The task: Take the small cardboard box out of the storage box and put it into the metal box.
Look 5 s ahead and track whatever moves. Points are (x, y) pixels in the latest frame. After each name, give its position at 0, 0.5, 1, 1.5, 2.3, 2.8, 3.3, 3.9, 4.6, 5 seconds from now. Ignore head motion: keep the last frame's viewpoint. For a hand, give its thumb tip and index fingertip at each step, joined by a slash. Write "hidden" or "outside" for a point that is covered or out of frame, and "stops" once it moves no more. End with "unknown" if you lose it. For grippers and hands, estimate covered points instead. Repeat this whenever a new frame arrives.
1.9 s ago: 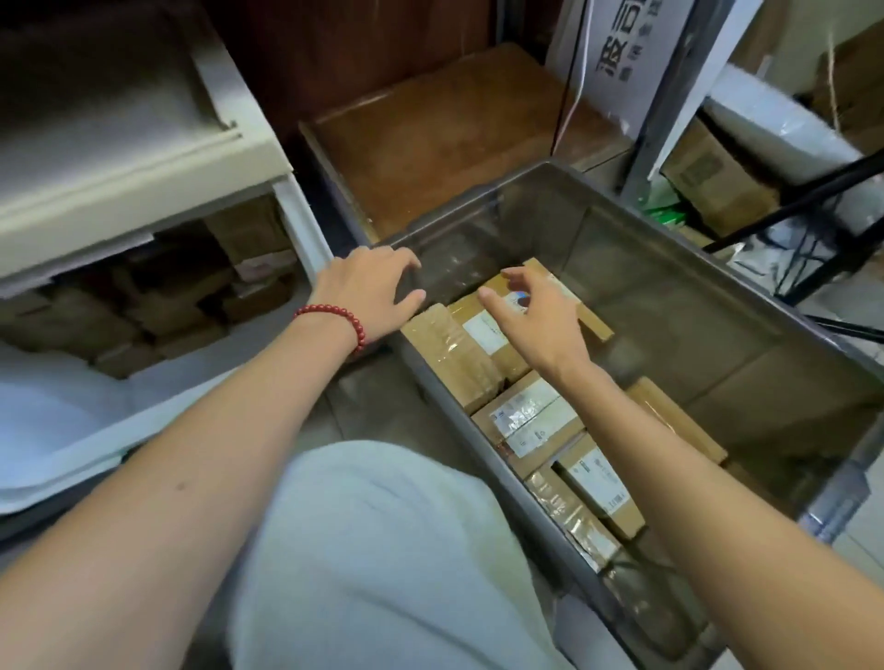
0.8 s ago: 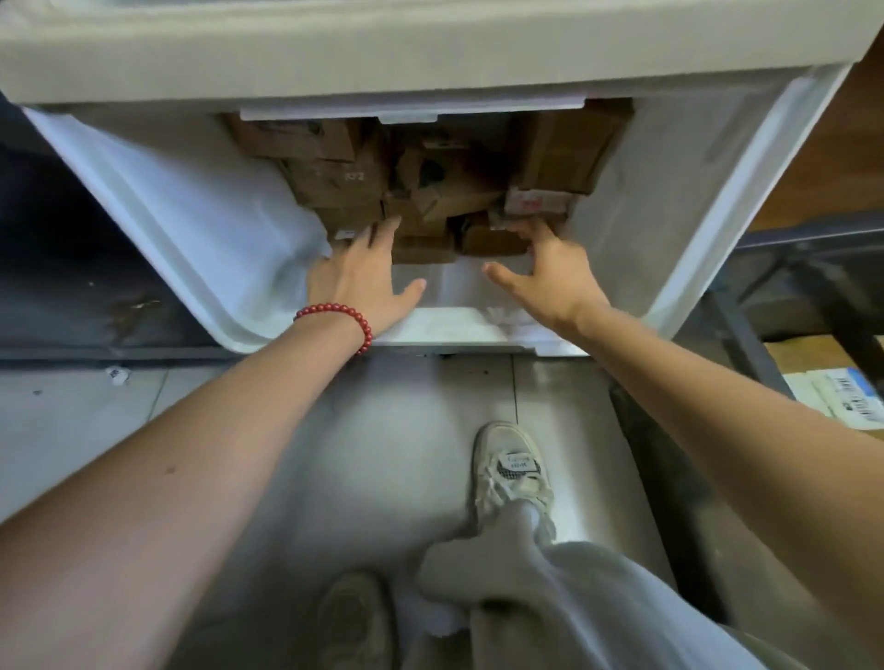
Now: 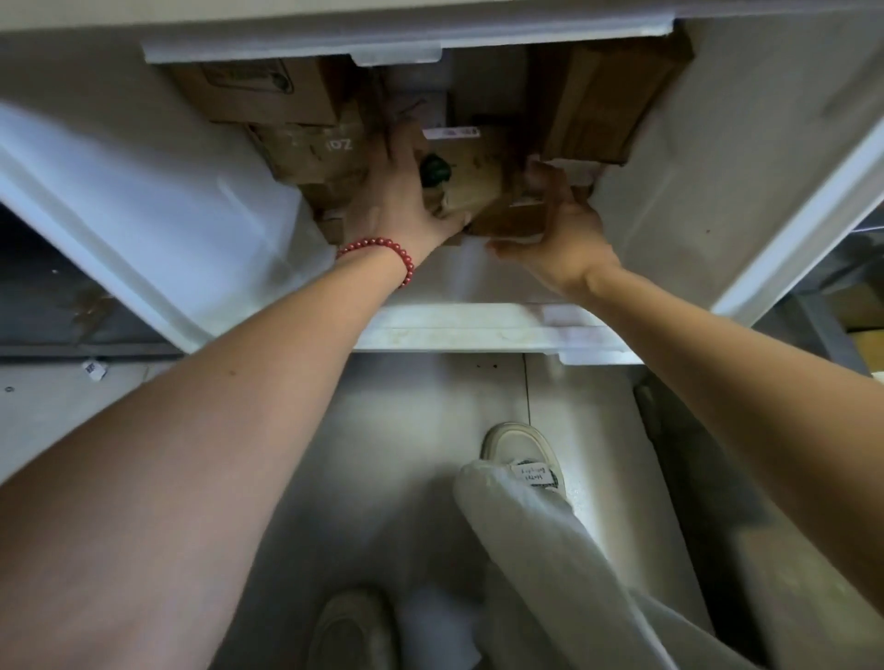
small cardboard box with green logo: (463, 169) (474, 273) (492, 537) (560, 494) (728, 601) hidden outside outside outside outside
left hand: (470, 209)/(410, 122) (453, 317)/(364, 213) (379, 563)/(335, 406) (447, 533)/(412, 383) (549, 467)/(510, 321) outside outside outside outside outside
right hand: (486, 235)/(530, 158) (501, 328)/(560, 227) (542, 510)/(605, 396) (653, 454)/(698, 402) outside outside outside outside outside outside

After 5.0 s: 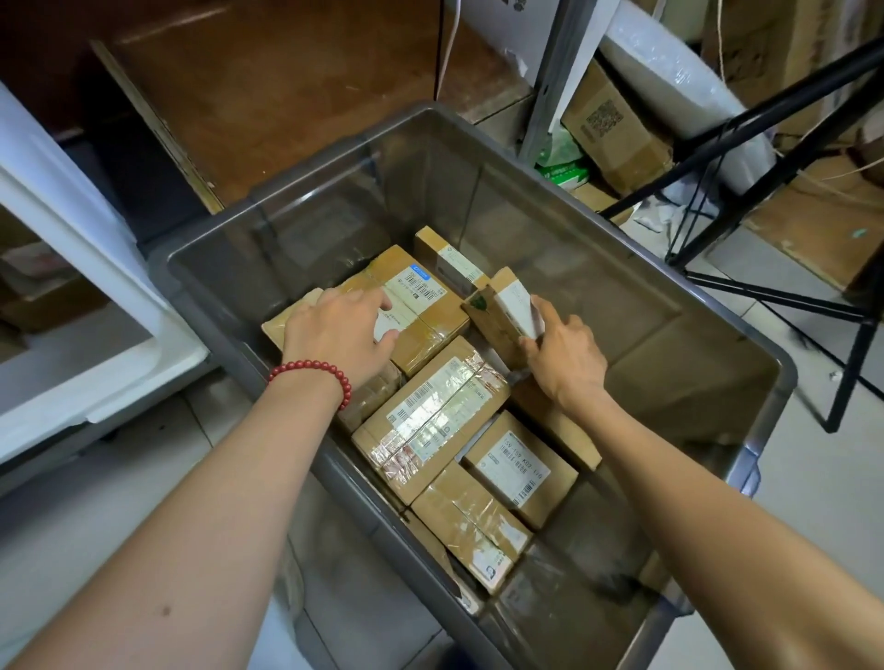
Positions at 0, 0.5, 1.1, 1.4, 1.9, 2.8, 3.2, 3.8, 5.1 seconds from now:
small cardboard box with green logo: (503, 315) (500, 327) (461, 436) (409, 457) (411, 472) stops
left hand: (397, 320)/(387, 290) (383, 312)/(370, 279) (364, 321)/(351, 289) (312, 302)/(300, 275) outside outside outside outside outside
right hand: (523, 333)/(537, 294) (536, 344)/(536, 305) (466, 415)/(477, 389) (419, 418)/(440, 369) (98, 410)/(129, 338) (4, 319)/(40, 207) outside/(25, 166) outside outside/(25, 456)

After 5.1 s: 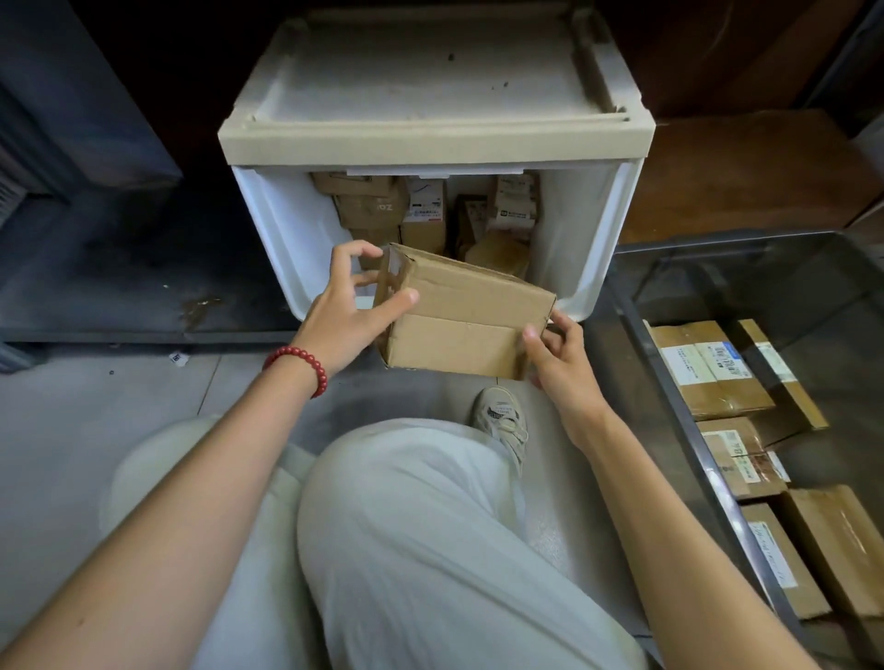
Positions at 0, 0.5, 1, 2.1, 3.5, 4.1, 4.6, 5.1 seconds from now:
larger cardboard box with blue-marked label: (463, 315) (483, 309) (500, 300) (762, 316) (716, 340) stops
left hand: (416, 290)/(381, 254) (426, 266)/(426, 265) (439, 264)/(434, 273) (764, 275)/(735, 222) (707, 313)/(684, 283) (459, 273)/(434, 242) (454, 265)/(434, 236) (487, 271)/(466, 250)
right hand: (524, 329)/(538, 313) (556, 318)/(548, 309) (562, 315)/(546, 319) (831, 339)/(878, 339) (748, 323)/(776, 303) (546, 291)/(565, 252) (499, 278)/(526, 240) (490, 284)/(518, 246)

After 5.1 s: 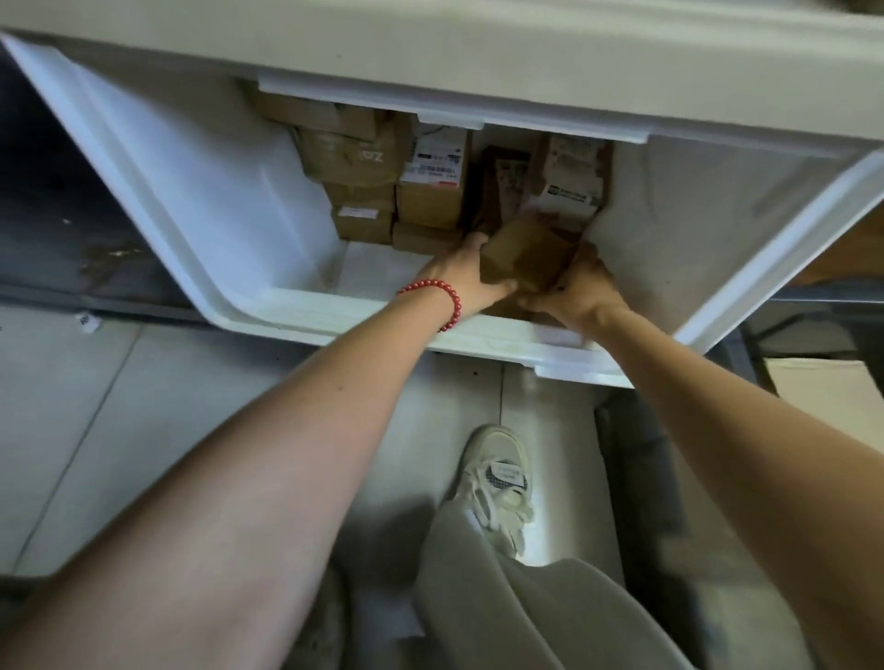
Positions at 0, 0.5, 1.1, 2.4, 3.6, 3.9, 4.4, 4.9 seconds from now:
cardboard box with clear tape: (528, 258) (499, 235) (539, 354) (648, 431) (863, 431) (770, 420) (746, 415) (760, 398)
left hand: (516, 282)/(488, 240) (535, 271)/(451, 189) (567, 450)/(459, 317) (680, 440)/(590, 422) outside (832, 409)/(834, 339) (826, 450)/(764, 394) (857, 491)/(829, 428)
right hand: (515, 300)/(566, 246) (514, 342)/(586, 223) (554, 505)/(662, 354) (808, 577)/(670, 537) outside outside/(875, 501) (809, 485)/(816, 476) outside

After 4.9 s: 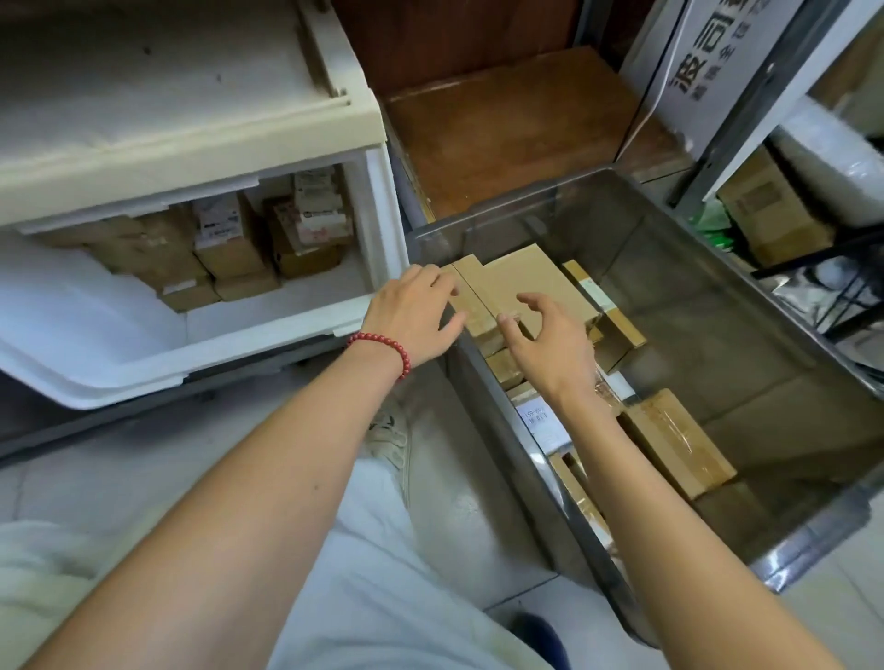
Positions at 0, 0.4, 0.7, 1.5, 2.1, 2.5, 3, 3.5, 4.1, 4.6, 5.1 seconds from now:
cardboard box with red-printed white tape: (320, 207) (320, 207) (320, 207) (314, 204) (297, 218) (279, 263) (248, 320) (288, 352) (315, 354) (297, 336) (301, 346)
left hand: (467, 307)/(456, 283) (274, 316)/(248, 280) (216, 332)/(187, 295) (292, 245)/(270, 208) (284, 225)/(269, 233) (253, 263)/(236, 273) (162, 315)/(151, 317) (182, 335)/(170, 328) (264, 431)/(240, 323) (218, 337)/(219, 323) (215, 330)/(225, 335)
right hand: (498, 309)/(514, 293) (363, 315)/(371, 292) (309, 315)/(329, 265) (306, 246)/(339, 201) (312, 258)/(326, 226) (295, 292)/(303, 252) (299, 341)/(322, 248) (332, 364)/(360, 319) (356, 341)/(386, 313) (325, 367)/(378, 312) (309, 402)/(355, 309)

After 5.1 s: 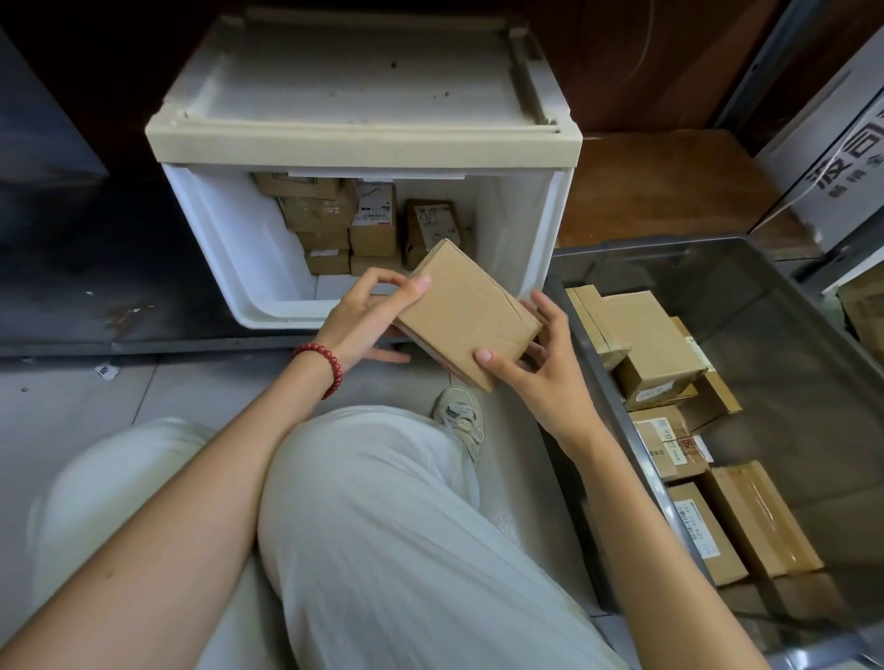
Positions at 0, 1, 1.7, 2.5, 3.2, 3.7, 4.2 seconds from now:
cardboard box with red-printed white tape: (467, 314) (588, 272) (739, 302) (690, 314) stops
left hand: (421, 279)/(411, 288) (573, 235)/(564, 217) (738, 272)/(732, 252) (678, 309)/(673, 296) (528, 273)/(518, 251) (400, 268)/(386, 238) (431, 263)/(421, 230)
right hand: (477, 356)/(524, 293) (639, 294)/(629, 285) (770, 326)/(788, 335) (696, 336)/(702, 330) (599, 272)/(600, 253) (476, 268)/(488, 241) (447, 263)/(460, 239)

